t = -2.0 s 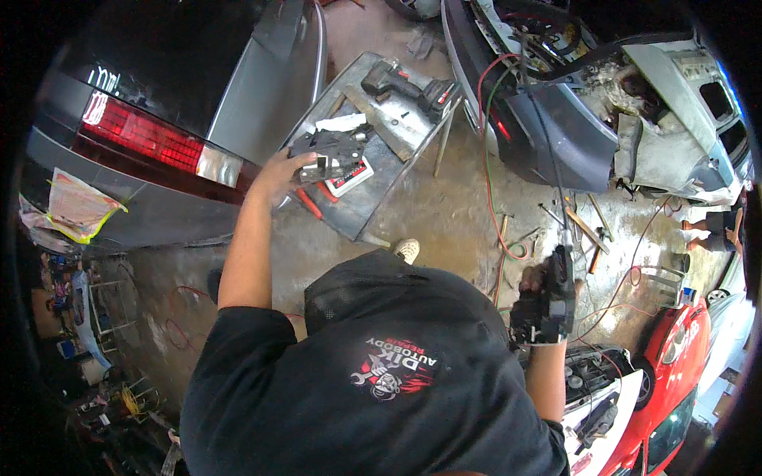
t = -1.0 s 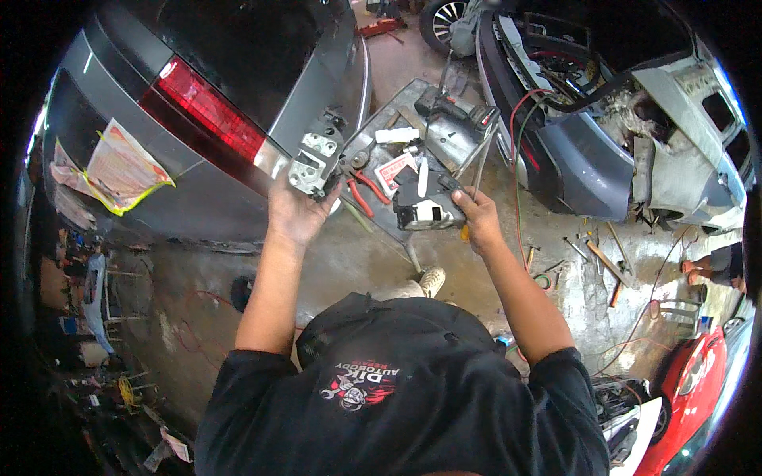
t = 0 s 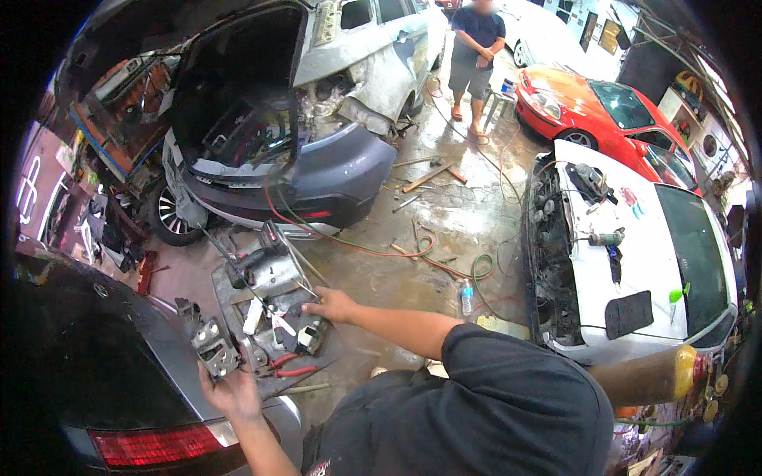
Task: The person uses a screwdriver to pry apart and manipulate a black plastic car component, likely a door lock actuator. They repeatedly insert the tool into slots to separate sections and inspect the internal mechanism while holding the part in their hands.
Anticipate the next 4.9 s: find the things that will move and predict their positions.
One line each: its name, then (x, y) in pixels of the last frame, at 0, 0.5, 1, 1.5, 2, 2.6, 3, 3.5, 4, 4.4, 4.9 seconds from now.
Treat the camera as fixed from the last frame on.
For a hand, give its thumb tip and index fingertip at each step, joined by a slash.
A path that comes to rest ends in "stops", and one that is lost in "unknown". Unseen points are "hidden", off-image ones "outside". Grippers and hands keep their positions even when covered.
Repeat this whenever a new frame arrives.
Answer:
black door lock actuator without cable: (212, 343) (285, 191) (357, 132) (445, 120) (449, 100) (472, 140) (470, 157) (459, 168) (462, 169) (472, 159) (463, 131)
yellow-handled screwdriver: (313, 293) (344, 287) (376, 281) (507, 342) (518, 364) (519, 365) (518, 376) stops
left hand: (200, 363)/(203, 339) (294, 238)/(298, 223) (370, 161)/(370, 152) (449, 147)/(446, 133) (455, 125)/(457, 116) (464, 127)/(463, 134) (468, 140)/(467, 147) (459, 151)/(456, 159) (457, 154)/(455, 161) (461, 159)/(462, 163) (447, 145)/(455, 145)
right hand: (304, 309)/(312, 298) (311, 294)/(321, 290) (366, 271)/(366, 275) (511, 325)/(505, 330) (515, 352)/(511, 361) (515, 360)/(510, 369) (515, 370)/(511, 377) stops

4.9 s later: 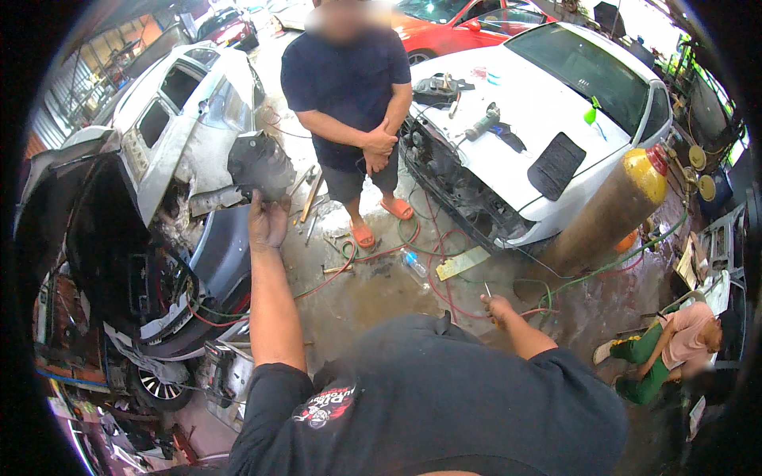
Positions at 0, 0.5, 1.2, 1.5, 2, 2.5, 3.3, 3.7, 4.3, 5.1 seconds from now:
black door lock actuator without cable: (260, 167) (255, 162) (197, 197) (192, 226) (180, 247) (179, 253) (176, 256) (174, 254) (192, 261) (218, 443)
yellow-handled screwdriver: (489, 296) (490, 296) (454, 277) (273, 238) (225, 255) (220, 260) (214, 254) (213, 259) (250, 251) (250, 366)
left hand: (255, 189)/(264, 181) (253, 186)/(256, 175) (213, 219)/(209, 226) (209, 239)/(206, 241) (199, 263)/(199, 267) (198, 268)/(195, 272) (194, 269)/(192, 272) (192, 267)/(192, 269) (204, 280)/(202, 282) (230, 457)/(223, 450)
right hand: (481, 296)/(485, 304) (482, 296)/(486, 303) (444, 285)/(444, 281) (287, 249)/(266, 224) (229, 261)/(214, 247) (223, 266)/(208, 254) (220, 260)/(206, 250) (218, 266)/(204, 254) (228, 249)/(228, 249) (258, 384)/(249, 373)

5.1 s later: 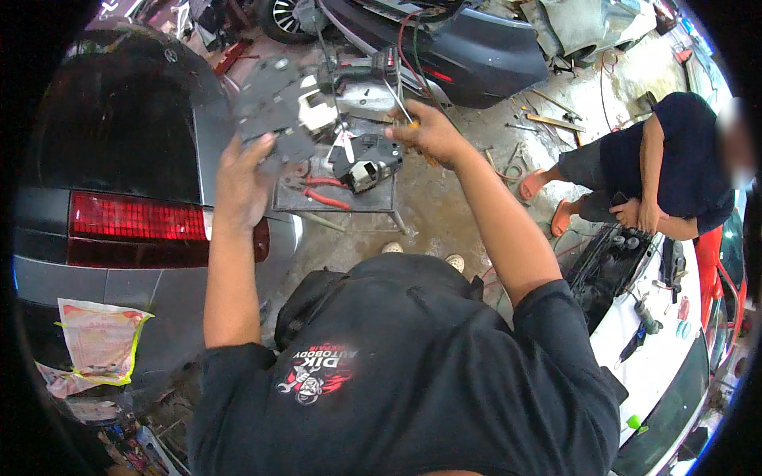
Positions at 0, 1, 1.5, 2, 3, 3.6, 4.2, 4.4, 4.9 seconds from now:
black door lock actuator without cable: (283, 109) (268, 200) (278, 120) (287, 80) (234, 122) (209, 163) (305, 160) (324, 167) (331, 162)
black door lock actuator with cable: (364, 161) (366, 156) (370, 71) (355, 45) (320, 37) (342, 85) (370, 153) (371, 157) (378, 160)
yellow-handled screwdriver: (408, 118) (410, 162) (398, 114) (388, 96) (372, 112) (406, 56) (369, 81) (365, 88) (377, 93)
left hand: (272, 135)/(274, 118) (261, 222)/(260, 207) (284, 153)/(271, 134) (295, 116)/(277, 93) (243, 166)/(221, 133) (191, 207)/(182, 169) (284, 198)/(264, 164) (310, 205)/(290, 165) (312, 196)/(301, 165)
right hand: (391, 135)/(396, 117) (399, 155)/(390, 144) (414, 76)/(379, 85) (404, 54)/(365, 68) (347, 94)/(342, 55) (375, 60)/(357, 51) (369, 109)/(342, 109) (372, 113)/(339, 114) (376, 115)/(355, 116)

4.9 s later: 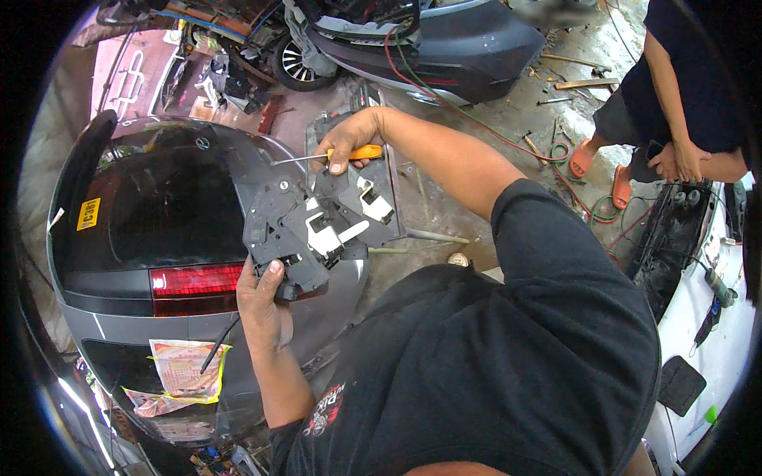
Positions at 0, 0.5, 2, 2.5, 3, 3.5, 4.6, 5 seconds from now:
black door lock actuator without cable: (288, 233) (282, 244) (253, 216) (264, 224) (268, 209) (269, 224) (258, 237) (264, 235)
black door lock actuator with cable: (357, 205) (346, 206) (356, 238) (372, 243) (394, 246) (403, 210) (404, 220) (408, 224)
yellow-handled screwdriver: (330, 155) (328, 167) (345, 211) (339, 209) (357, 208) (394, 144) (389, 162) (391, 164)
left hand: (274, 262)/(273, 239) (271, 270)/(269, 245) (260, 236)/(252, 227) (269, 244)/(258, 235) (268, 232)/(259, 219) (258, 251)/(258, 229) (268, 269)/(259, 246) (273, 266)/(265, 246)
right hand: (331, 175)/(324, 178) (328, 191)/(312, 188) (359, 255)/(356, 226) (353, 256)/(345, 223) (370, 255)/(365, 228) (393, 177)/(385, 169) (397, 186)/(389, 181) (399, 189)/(392, 185)

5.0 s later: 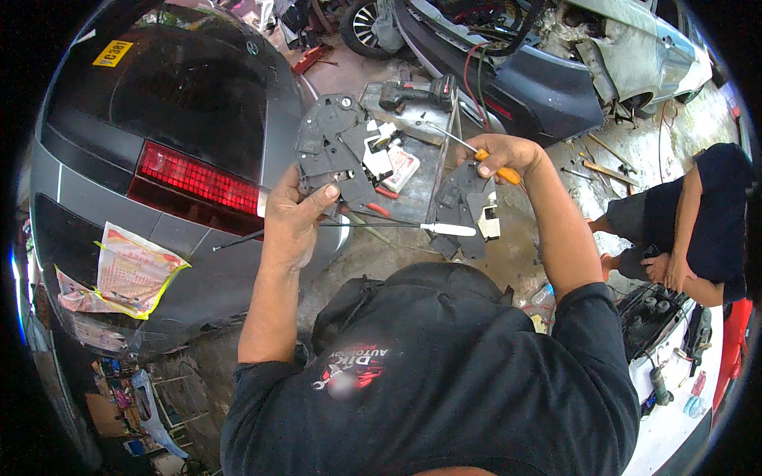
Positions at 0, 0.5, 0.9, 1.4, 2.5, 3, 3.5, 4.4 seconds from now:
black door lock actuator without cable: (338, 149) (338, 149) (335, 156) (338, 153) (412, 175) (419, 169) (425, 170) (419, 174)
black door lock actuator with cable: (467, 211) (467, 215) (465, 223) (457, 226) (465, 233) stops
yellow-handled screwdriver: (479, 152) (477, 160) (476, 173) (473, 178) (487, 188) (481, 188) (482, 197) (484, 191)
left hand: (336, 185)/(326, 161) (329, 179)/(327, 158) (309, 173)/(317, 164) (326, 165)/(329, 158) (392, 174)/(383, 173) (400, 173)/(377, 145) (419, 195)/(417, 150) (446, 208)/(444, 190)
right hand: (481, 176)/(464, 170) (478, 181)/(462, 176) (477, 192)/(465, 188) (468, 205)/(461, 194) (478, 210)/(474, 201) (471, 204)/(467, 201) stops

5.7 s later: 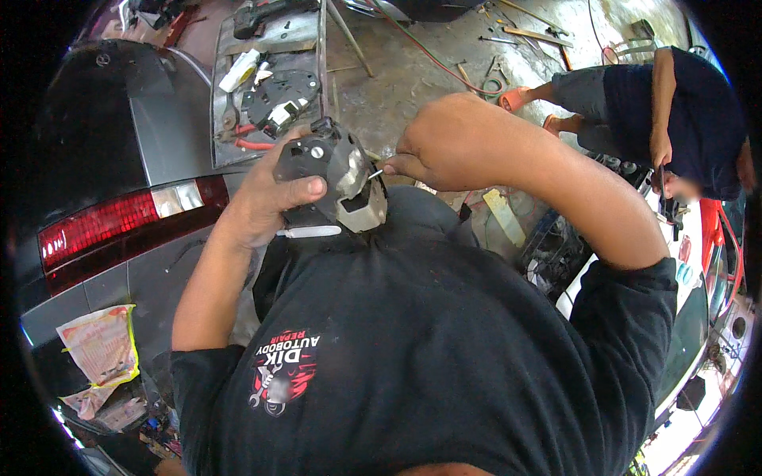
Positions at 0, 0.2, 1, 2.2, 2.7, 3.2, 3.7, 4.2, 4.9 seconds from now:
black door lock actuator with cable: (330, 181) (333, 185) (308, 182) (324, 186) (318, 181) (312, 173) (312, 177) (308, 179) (306, 168)
yellow-handled screwdriver: (383, 171) (380, 178) (451, 116) (455, 106) (461, 122) (482, 107) (462, 122) (466, 108) (461, 117)
left hand: (324, 184)/(323, 140) (326, 186)/(327, 146) (299, 169)/(300, 145) (315, 168)/(314, 142) (298, 166)/(304, 144) (295, 166)/(296, 129) (311, 167)/(310, 141) (294, 176)/(300, 140) (305, 155)/(309, 135)
right hand: (395, 170)/(429, 161) (394, 176)/(428, 162) (384, 199)/(397, 186) (384, 154)/(409, 143) (393, 155)/(403, 148) (404, 155)/(404, 144) (384, 181)/(389, 173) (378, 159)/(394, 144) (368, 196)/(383, 178)

